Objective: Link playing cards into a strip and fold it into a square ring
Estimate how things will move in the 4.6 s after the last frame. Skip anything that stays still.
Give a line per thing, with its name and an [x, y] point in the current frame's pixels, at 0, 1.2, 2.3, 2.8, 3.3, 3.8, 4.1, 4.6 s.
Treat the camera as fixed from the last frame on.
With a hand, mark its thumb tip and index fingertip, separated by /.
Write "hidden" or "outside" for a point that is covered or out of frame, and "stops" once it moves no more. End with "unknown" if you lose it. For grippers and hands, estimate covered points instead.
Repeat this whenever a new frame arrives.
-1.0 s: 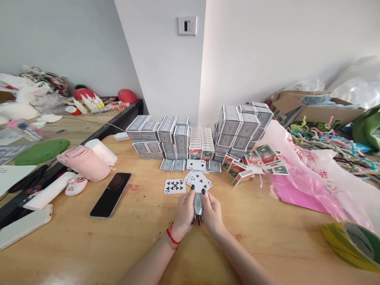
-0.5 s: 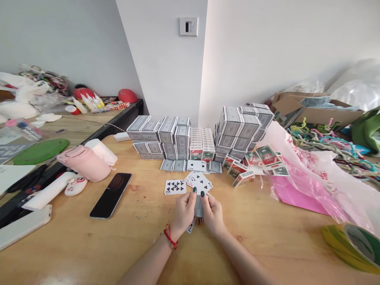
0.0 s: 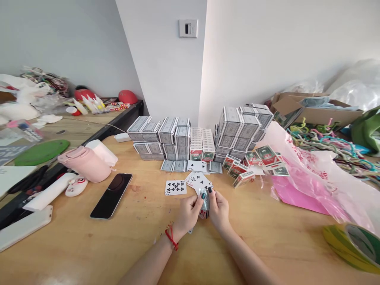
folded gray-backed card link: [204, 201] [167, 168] [169, 165] stops
ten of clubs card: [176, 187] [176, 187] [177, 187] [177, 188] [176, 185] [176, 180] [185, 185] [194, 191]
three of clubs card: [202, 183] [202, 183] [202, 184] [202, 184] [204, 184] [206, 181] [202, 186] [190, 182]
left hand: [203, 197]/[198, 210] [163, 173]/[165, 180] [177, 194]/[176, 179] [177, 193]/[176, 182] [174, 188]/[174, 181] [170, 182]/[173, 178] [180, 186]/[180, 191] [189, 190]/[185, 190]
right hand: [210, 192]/[209, 204] [214, 186]/[209, 195] [204, 192]/[210, 180] [208, 191]/[211, 179] [211, 187]/[213, 184] [216, 183]/[216, 186] [210, 186]/[208, 186] [203, 190]/[200, 192]

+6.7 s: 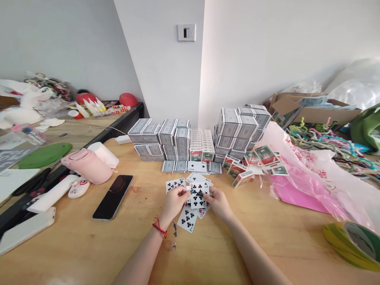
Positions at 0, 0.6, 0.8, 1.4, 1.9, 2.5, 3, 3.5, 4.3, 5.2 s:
left hand: [190, 192]/[187, 199] [190, 190]/[188, 198] [191, 192]/[190, 199] [194, 194]/[195, 200] [197, 193]/[197, 193] [196, 192]/[193, 198] [193, 192]/[191, 200] [192, 192]/[190, 203] [187, 190]/[187, 196] [201, 200]/[202, 204]

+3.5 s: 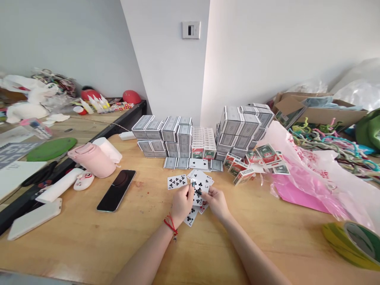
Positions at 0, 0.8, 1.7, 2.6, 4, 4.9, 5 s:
ten of clubs card: [198, 193] [193, 190] [203, 192] [193, 190] [198, 191] [196, 191] [192, 188]
left hand: [193, 187]/[191, 198] [188, 185]/[188, 191] [202, 196]/[203, 199] [188, 189]/[189, 194] [194, 189]/[194, 194] [192, 190]/[193, 194] [188, 188]/[189, 191]
right hand: [199, 192]/[199, 193] [202, 191]/[197, 191] [206, 189]/[203, 196] [201, 192]/[200, 200] [207, 189]/[204, 189] [203, 191]/[201, 194] [201, 193]/[198, 197]

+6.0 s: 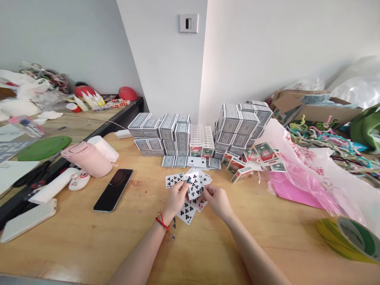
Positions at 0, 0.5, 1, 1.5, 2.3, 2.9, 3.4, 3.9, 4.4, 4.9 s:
ten of clubs card: [194, 186] [194, 187] [195, 187] [196, 189] [190, 191] [188, 191] [187, 191] [194, 191] [198, 189] [198, 188]
left hand: [190, 183]/[186, 193] [193, 187]/[190, 201] [191, 186]/[188, 200] [192, 188]/[190, 201] [200, 191]/[199, 190] [199, 191]/[200, 190] [197, 190]/[197, 189] unknown
right hand: [203, 190]/[199, 194] [204, 191]/[201, 195] [205, 183]/[201, 189] [202, 185]/[196, 192] [198, 195]/[195, 202] [196, 196]/[197, 207] [195, 197]/[200, 207] [198, 192]/[198, 196] [204, 186]/[200, 183] [205, 187]/[202, 177]

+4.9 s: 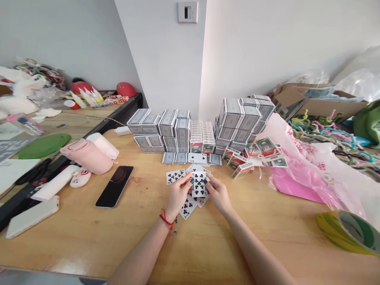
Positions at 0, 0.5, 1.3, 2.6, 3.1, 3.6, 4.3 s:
ten of clubs card: [199, 184] [199, 185] [199, 189] [198, 194] [194, 197] [194, 201] [193, 193]
left hand: [192, 183]/[192, 173] [192, 183]/[192, 173] [192, 184]/[192, 178] [192, 186]/[193, 187] [189, 187]/[193, 186] [191, 188]/[196, 189] unknown
right hand: [206, 183]/[203, 173] [205, 183]/[203, 173] [205, 183]/[204, 182] [203, 186]/[202, 186] [206, 182]/[200, 186] [202, 190]/[200, 196] [199, 188]/[197, 193]

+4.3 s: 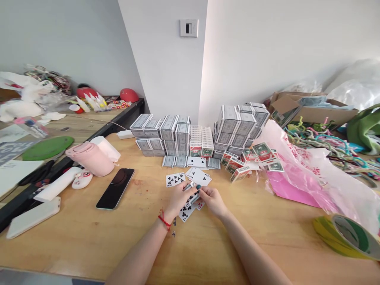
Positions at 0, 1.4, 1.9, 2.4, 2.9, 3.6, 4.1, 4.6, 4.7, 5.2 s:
ten of clubs card: [192, 195] [194, 187] [197, 189] [195, 196] [198, 190] [194, 192] [192, 194] [193, 195] [191, 196] [190, 198]
right hand: [198, 190]/[195, 195] [201, 186]/[197, 186] [203, 185]/[199, 184] [198, 187]/[197, 190] [205, 184]/[204, 186] [201, 189]/[200, 186] [199, 189]/[199, 189] [201, 190]/[198, 189] [200, 188]/[195, 189] [195, 192]/[190, 198]

